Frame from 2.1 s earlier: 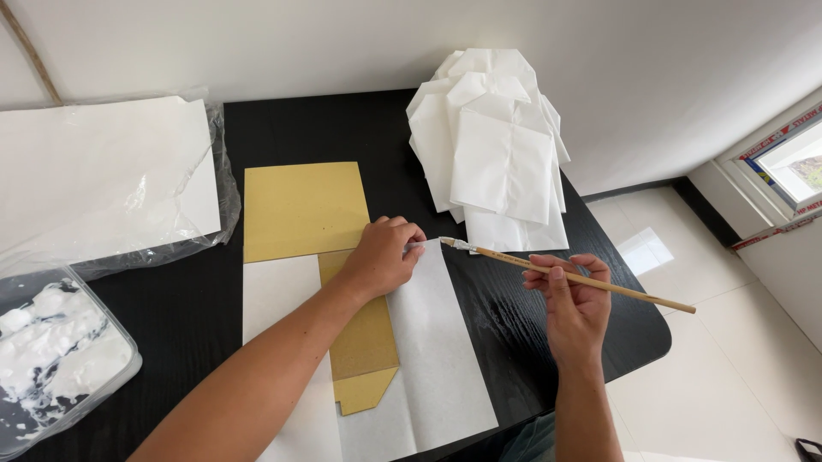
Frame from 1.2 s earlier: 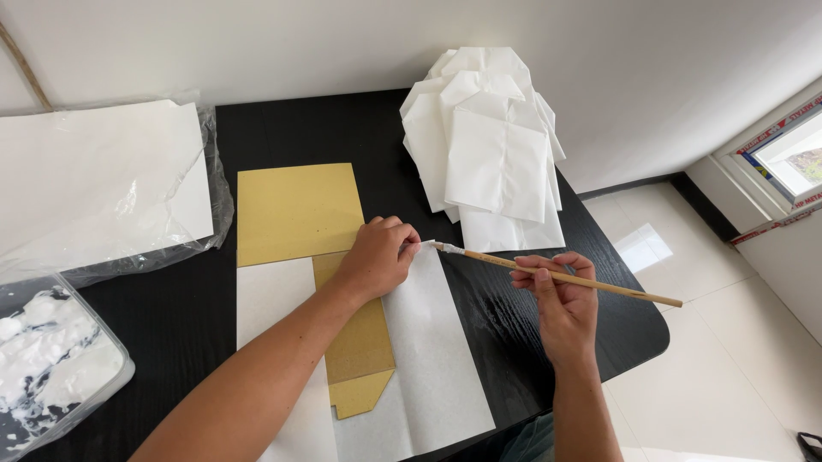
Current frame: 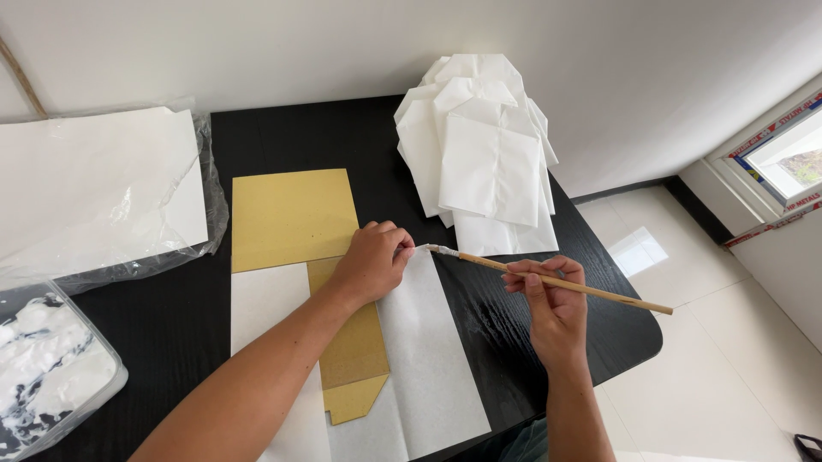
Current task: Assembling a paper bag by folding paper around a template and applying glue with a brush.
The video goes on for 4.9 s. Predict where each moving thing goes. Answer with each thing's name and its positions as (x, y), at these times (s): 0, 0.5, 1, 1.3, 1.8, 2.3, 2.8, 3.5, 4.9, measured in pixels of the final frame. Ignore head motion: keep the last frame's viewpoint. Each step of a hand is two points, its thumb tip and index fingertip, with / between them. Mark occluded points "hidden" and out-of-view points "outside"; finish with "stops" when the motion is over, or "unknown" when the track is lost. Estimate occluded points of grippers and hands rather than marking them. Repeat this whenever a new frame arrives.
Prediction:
right hand: (534, 276)/(548, 268) (543, 276)/(556, 268) (529, 273)/(538, 264) (526, 283)/(532, 275) (515, 281)/(517, 275) (512, 281)/(513, 275) (517, 271)/(519, 267) (515, 273)/(516, 273) (509, 275)/(511, 273)

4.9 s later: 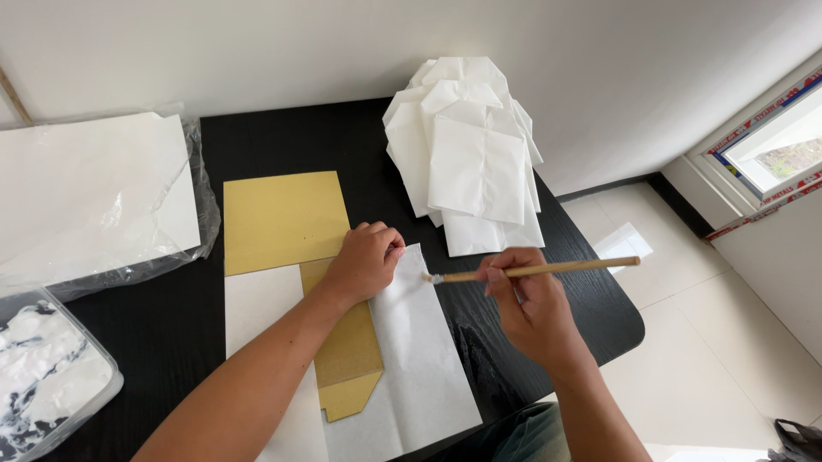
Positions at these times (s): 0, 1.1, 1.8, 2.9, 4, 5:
wooden-handled glue brush: (532, 269) (561, 364) (548, 381) outside outside outside
right hand: (494, 270)/(496, 268) (518, 347)/(526, 344) (498, 361)/(505, 358) outside outside (626, 460)/(624, 457)

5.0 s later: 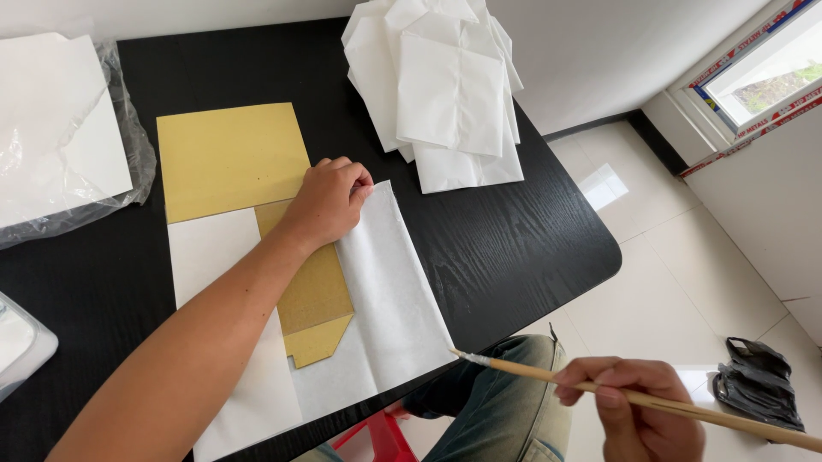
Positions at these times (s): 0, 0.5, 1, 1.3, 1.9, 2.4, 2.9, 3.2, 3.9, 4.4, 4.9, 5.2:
wooden-handled glue brush: (623, 395) (627, 390) (619, 366) (619, 357) (610, 349) (605, 350) (596, 330) (580, 304) (567, 311) (577, 313) (528, 270) (508, 247)
right hand: (603, 387)/(601, 384) (587, 383)/(582, 381) (591, 365)/(586, 357) (579, 356)/(571, 349) (556, 345)/(547, 343) (547, 342)/(540, 341) (535, 326)/(529, 325) (522, 291)/(514, 285) (512, 305)/(504, 305) (519, 308)/(510, 308) (480, 248)/(475, 248) (464, 230)/(461, 227)

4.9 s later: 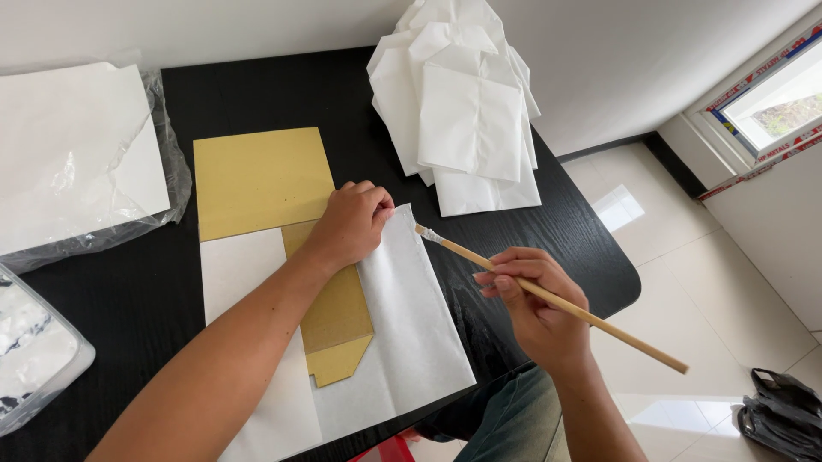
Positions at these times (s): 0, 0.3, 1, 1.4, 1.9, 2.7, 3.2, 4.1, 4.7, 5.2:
wooden-handled glue brush: (548, 298) (527, 274) (563, 318) (542, 312) (559, 308) (608, 385) (691, 422) (356, 268) (66, 259) (42, 260)
white paper sheet for the bag: (376, 323) (376, 323) (375, 323) (374, 324) (376, 324) (377, 325) (324, 372) stops
left hand: (386, 211)/(386, 213) (388, 209)/(387, 213) (385, 208)/(387, 214) (384, 207)/(386, 214) (386, 208)/(386, 215) (385, 210)/(386, 216) (390, 164)/(385, 182) (209, 448)/(201, 403) (230, 447)/(201, 410) (221, 443)/(199, 399)
right hand: (501, 275)/(495, 275) (484, 255)/(481, 253) (505, 295)/(501, 290) (489, 298)/(485, 296) (501, 295)/(495, 291) (531, 366)/(523, 368) (646, 410)/(638, 395) (302, 281)/(312, 266) (36, 271)/(49, 270) (4, 271)/(28, 272)

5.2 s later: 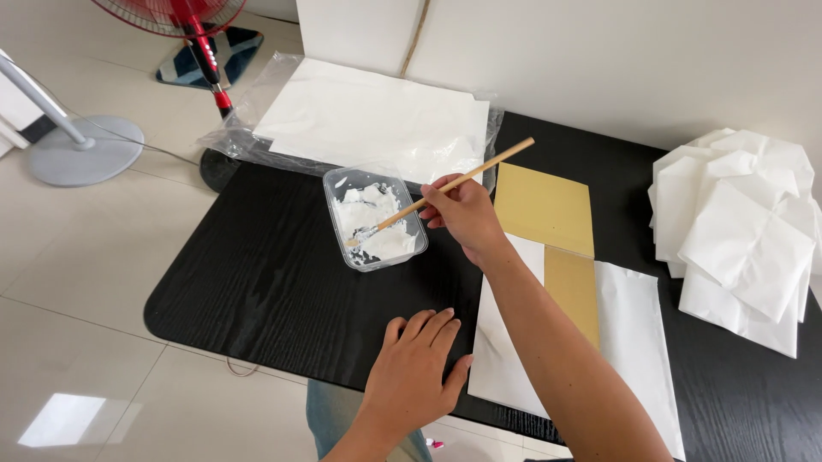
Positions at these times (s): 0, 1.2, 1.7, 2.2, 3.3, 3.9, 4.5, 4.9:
wooden-handled glue brush: (441, 191) (426, 192) (764, 312) outside outside stops
clear plastic tub of white glue: (374, 219) (365, 226) (647, 301) (793, 394) stops
white paper sheet for the bag: (604, 344) (604, 344) (604, 344) (604, 344) (604, 344) (598, 341) (613, 328) (585, 320)
left hand: (467, 357)/(457, 321) (464, 358)/(453, 320) (454, 361)/(445, 326) (452, 361)/(444, 330) (558, 327)/(553, 265) (548, 328)/(547, 270) (509, 311)/(521, 258) (527, 322)/(520, 255)
right hand: (423, 188)/(428, 194) (401, 200)/(406, 211) (697, 306)/(710, 318) outside outside (615, 441)/(611, 434) (768, 423)/(639, 337) (658, 285)/(607, 265)

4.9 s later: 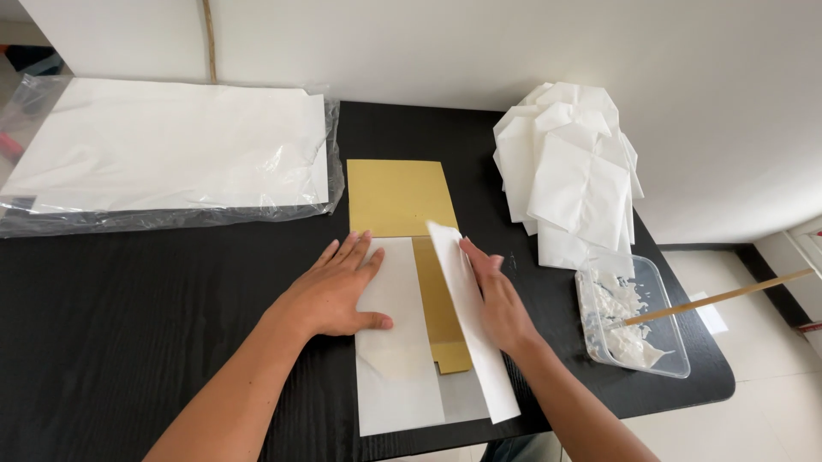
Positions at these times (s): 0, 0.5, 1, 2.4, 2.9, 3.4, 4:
left hand: (395, 327)/(380, 255) (404, 326)/(380, 254) (401, 320)/(383, 254) (402, 279)/(407, 247) (424, 299)/(427, 254) (419, 302)/(420, 256) (421, 296)/(417, 253)
right hand: (502, 255)/(463, 243) (443, 224)/(437, 212) (426, 224)/(430, 205) (325, 461)/(321, 415) (433, 338)/(447, 285) (399, 288)/(419, 244) (395, 438)/(413, 360)

